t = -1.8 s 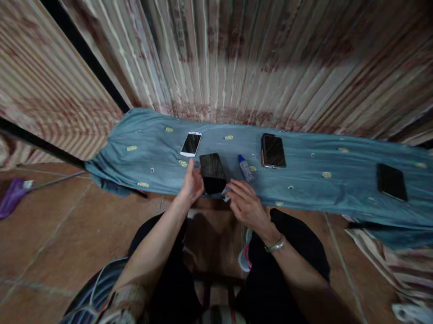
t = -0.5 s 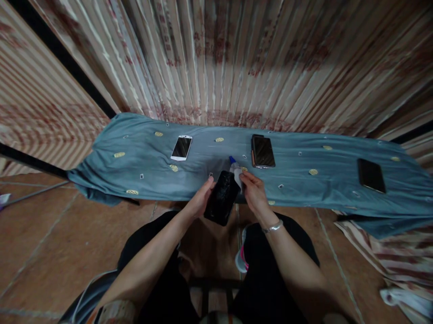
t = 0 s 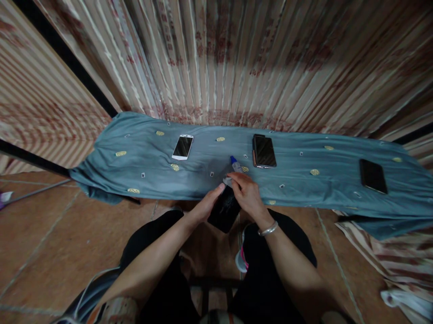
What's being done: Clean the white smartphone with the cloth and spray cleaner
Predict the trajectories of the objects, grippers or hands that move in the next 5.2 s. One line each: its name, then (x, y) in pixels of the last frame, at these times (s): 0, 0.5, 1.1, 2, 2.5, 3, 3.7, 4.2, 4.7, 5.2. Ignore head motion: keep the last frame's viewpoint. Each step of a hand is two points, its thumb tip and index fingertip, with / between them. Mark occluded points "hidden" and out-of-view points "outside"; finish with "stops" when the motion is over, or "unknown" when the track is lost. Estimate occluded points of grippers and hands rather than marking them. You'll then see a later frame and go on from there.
black smartphone: (226, 208) (232, 199) (241, 170) (268, 153) (266, 151) stops
small gray cleaning cloth: (228, 182) (263, 184) (260, 200) (275, 182) (274, 178) (273, 175) (239, 181) (221, 182) (224, 174) (208, 172)
left hand: (225, 183)/(233, 187) (223, 176)/(237, 189) (225, 155)/(241, 156) (264, 172)/(261, 163) (261, 170)/(260, 159) (261, 170)/(258, 159) (226, 164)/(236, 173) (195, 153)/(193, 153) (222, 176)/(222, 177) (208, 171)/(209, 171)
right hand: (230, 181)/(223, 177) (263, 172)/(259, 171) (255, 182)/(258, 193) (279, 165)/(273, 175) unknown

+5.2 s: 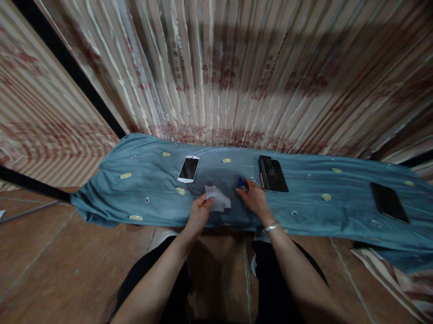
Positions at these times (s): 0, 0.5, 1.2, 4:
small gray cleaning cloth: (217, 198) (212, 194) (215, 199) (229, 196)
small spray bottle with blue cap: (244, 186) (239, 205) (227, 207) (257, 198)
left hand: (218, 197)/(218, 196) (212, 195)/(213, 192) (218, 208)/(220, 196) (194, 178)/(187, 165)
right hand: (238, 188)/(241, 181) (235, 194)/(225, 190) (224, 209)/(217, 193) (233, 193)/(232, 189)

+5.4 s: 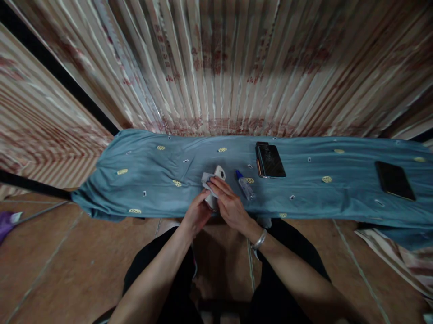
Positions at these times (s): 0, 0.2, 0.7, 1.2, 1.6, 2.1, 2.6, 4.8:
small gray cleaning cloth: (209, 186) (211, 185) (220, 169) (225, 168) (222, 168) (216, 175) (215, 172) (227, 175)
white smartphone: (216, 181) (217, 181) (219, 191) (217, 189) (216, 190) (210, 188) (214, 191) (215, 186)
right hand: (220, 197)/(205, 183) (217, 196)/(209, 179) (223, 182)/(224, 164) (228, 177)/(226, 164) (226, 179)/(225, 163) (212, 197)/(216, 173) (216, 191)/(216, 169) (231, 176)/(224, 164)

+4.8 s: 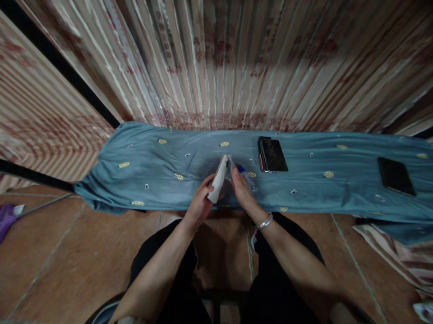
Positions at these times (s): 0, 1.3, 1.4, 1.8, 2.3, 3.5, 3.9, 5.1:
small gray cleaning cloth: (229, 168) (218, 166) (216, 170) (206, 181) (198, 184) (222, 167) (221, 166) (207, 185)
white smartphone: (218, 179) (214, 184) (212, 185) (213, 171) (204, 173) (212, 178) (216, 184) (220, 176)
left hand: (215, 187)/(217, 175) (211, 186)/(213, 177) (207, 179)/(212, 174) (197, 172)/(214, 175) (182, 167)/(204, 173) (199, 176)/(209, 169) (205, 176)/(216, 175) (201, 177)/(214, 175)
right hand: (233, 169)/(227, 157) (212, 185)/(218, 162) (208, 191)/(213, 167) (199, 207)/(201, 179) (195, 219)/(194, 190) (218, 184)/(223, 162) (220, 181)/(223, 161) (205, 201)/(204, 180)

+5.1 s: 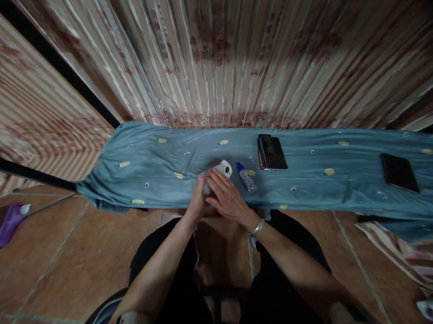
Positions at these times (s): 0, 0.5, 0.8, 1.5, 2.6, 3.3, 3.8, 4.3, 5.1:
small gray cleaning cloth: (206, 183) (219, 166) (220, 165) (221, 166) (210, 190) (206, 183) (206, 184) (204, 184) (210, 179)
white smartphone: (219, 175) (215, 187) (212, 182) (211, 178) (210, 175) (215, 177) (205, 174) (211, 174) (216, 173)
left hand: (200, 175)/(213, 173) (203, 175)/(217, 174) (196, 174)/(210, 170) (199, 174)/(210, 167) (195, 174)/(208, 169) (197, 177)/(212, 174) (183, 171)/(203, 169) (193, 172)/(212, 171) (203, 175)/(214, 169)
right hand: (204, 199)/(203, 179) (219, 178)/(220, 158) (220, 177)/(224, 157) (215, 181)/(223, 164) (214, 196)/(210, 190) (208, 192)/(204, 184) (210, 194)/(204, 185) (210, 195)/(201, 185) (217, 190)/(205, 179)

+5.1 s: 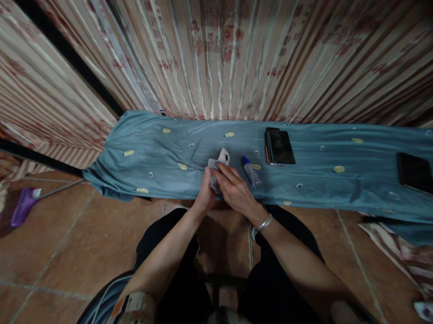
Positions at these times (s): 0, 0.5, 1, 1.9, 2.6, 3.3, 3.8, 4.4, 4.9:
small gray cleaning cloth: (214, 171) (224, 156) (230, 154) (217, 175) (213, 176) (208, 174) (224, 174) (235, 165) hidden
white smartphone: (221, 166) (223, 176) (221, 173) (212, 165) (211, 164) (214, 163) (218, 160) (226, 165) (223, 169)
left hand: (207, 167)/(218, 161) (216, 169)/(226, 166) (210, 167)/(222, 162) (199, 162)/(212, 156) (196, 162)/(208, 155) (195, 162)/(212, 156) (217, 167)/(220, 160) (212, 162)/(210, 157) (210, 163)/(225, 162)
right hand: (221, 182)/(209, 171) (230, 167)/(224, 154) (235, 163)/(231, 150) (224, 181)/(216, 169) (215, 186)/(213, 172) (210, 184)/(209, 171) (219, 169)/(217, 159) (234, 167)/(230, 170) unknown

